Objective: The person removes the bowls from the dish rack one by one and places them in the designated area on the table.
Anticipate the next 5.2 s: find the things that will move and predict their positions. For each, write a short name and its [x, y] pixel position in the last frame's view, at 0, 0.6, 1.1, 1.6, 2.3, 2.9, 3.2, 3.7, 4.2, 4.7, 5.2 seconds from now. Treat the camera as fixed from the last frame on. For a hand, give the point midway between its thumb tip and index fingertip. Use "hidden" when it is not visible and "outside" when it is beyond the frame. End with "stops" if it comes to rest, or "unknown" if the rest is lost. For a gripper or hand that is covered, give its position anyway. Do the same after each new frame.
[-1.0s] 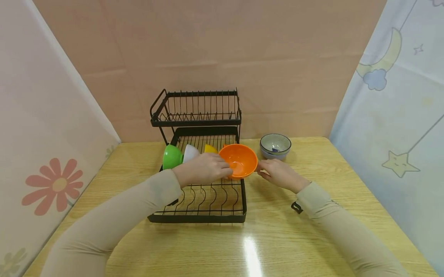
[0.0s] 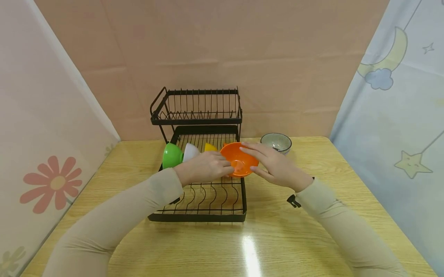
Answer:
orange plastic bowl: [239, 160] [240, 161] [240, 161] [241, 162] [242, 163] [243, 161] [244, 161] [246, 161] [289, 133] [316, 136] [312, 147]
left hand: [233, 178] [234, 178] [235, 179] [235, 179] [230, 148] [214, 176] [213, 191] stops
right hand: [248, 159] [243, 177] [248, 179] [250, 183] [250, 184] [251, 183] [252, 183] [254, 182] [290, 149] [311, 142] [307, 148]

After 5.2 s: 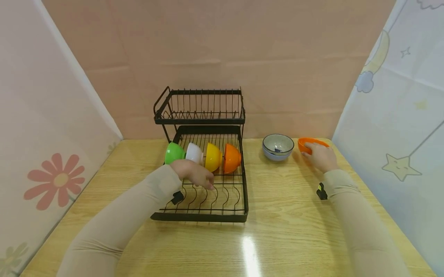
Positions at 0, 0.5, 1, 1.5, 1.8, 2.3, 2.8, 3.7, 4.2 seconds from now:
left hand: [216, 192] [215, 192] [215, 192] [215, 192] [215, 192] [215, 192] [216, 191] [220, 185] [231, 155]
right hand: [309, 150] [309, 154] [308, 157] [306, 160] [306, 161] [307, 148] [292, 142] [270, 180] [270, 181]

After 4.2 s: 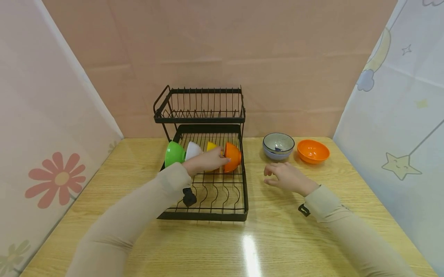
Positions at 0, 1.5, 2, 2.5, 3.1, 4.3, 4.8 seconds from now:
orange plastic bowl: [232, 157] [232, 156] [230, 157] [234, 148] [247, 161] [241, 160] [243, 161]
left hand: [231, 154] [236, 149] [233, 148] [239, 149] [240, 180] [233, 176] [236, 175]

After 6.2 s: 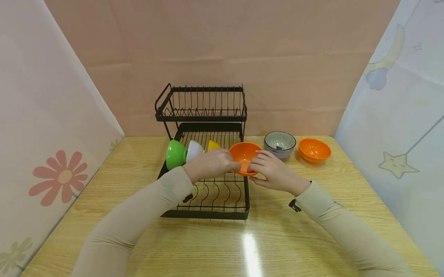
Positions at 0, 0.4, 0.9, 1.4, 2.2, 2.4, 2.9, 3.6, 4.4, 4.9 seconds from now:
orange plastic bowl: [246, 158] [247, 159] [249, 159] [249, 161] [250, 161] [251, 161] [254, 159] [291, 135] [315, 141] [313, 148]
left hand: [240, 174] [241, 174] [242, 175] [244, 170] [229, 176] [228, 187] stops
right hand: [254, 178] [255, 178] [255, 178] [254, 180] [257, 180] [257, 180] [261, 178] [293, 150] [314, 143] [313, 149]

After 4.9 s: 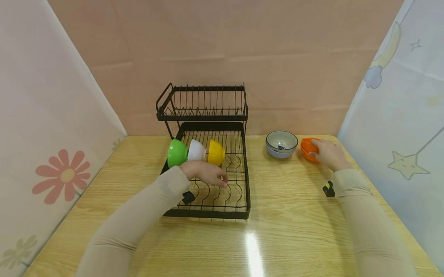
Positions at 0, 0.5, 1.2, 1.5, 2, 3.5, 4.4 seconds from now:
left hand: [230, 188] [230, 187] [231, 187] [231, 187] [230, 187] [230, 186] [226, 136]
right hand: [315, 149] [316, 152] [319, 151] [317, 155] [316, 154] [266, 171] [270, 180]

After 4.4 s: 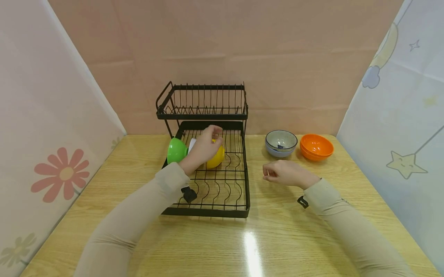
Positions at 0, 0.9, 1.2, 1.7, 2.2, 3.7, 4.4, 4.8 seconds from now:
yellow plastic bowl: [216, 155] [216, 155] [216, 154] [216, 153] [218, 153] [248, 151] [246, 155] [247, 155]
left hand: [226, 135] [217, 147] [218, 150] [218, 150] [218, 147] [243, 167] stops
right hand: [270, 180] [270, 180] [270, 180] [270, 179] [270, 179] [270, 179] [272, 173] [268, 148]

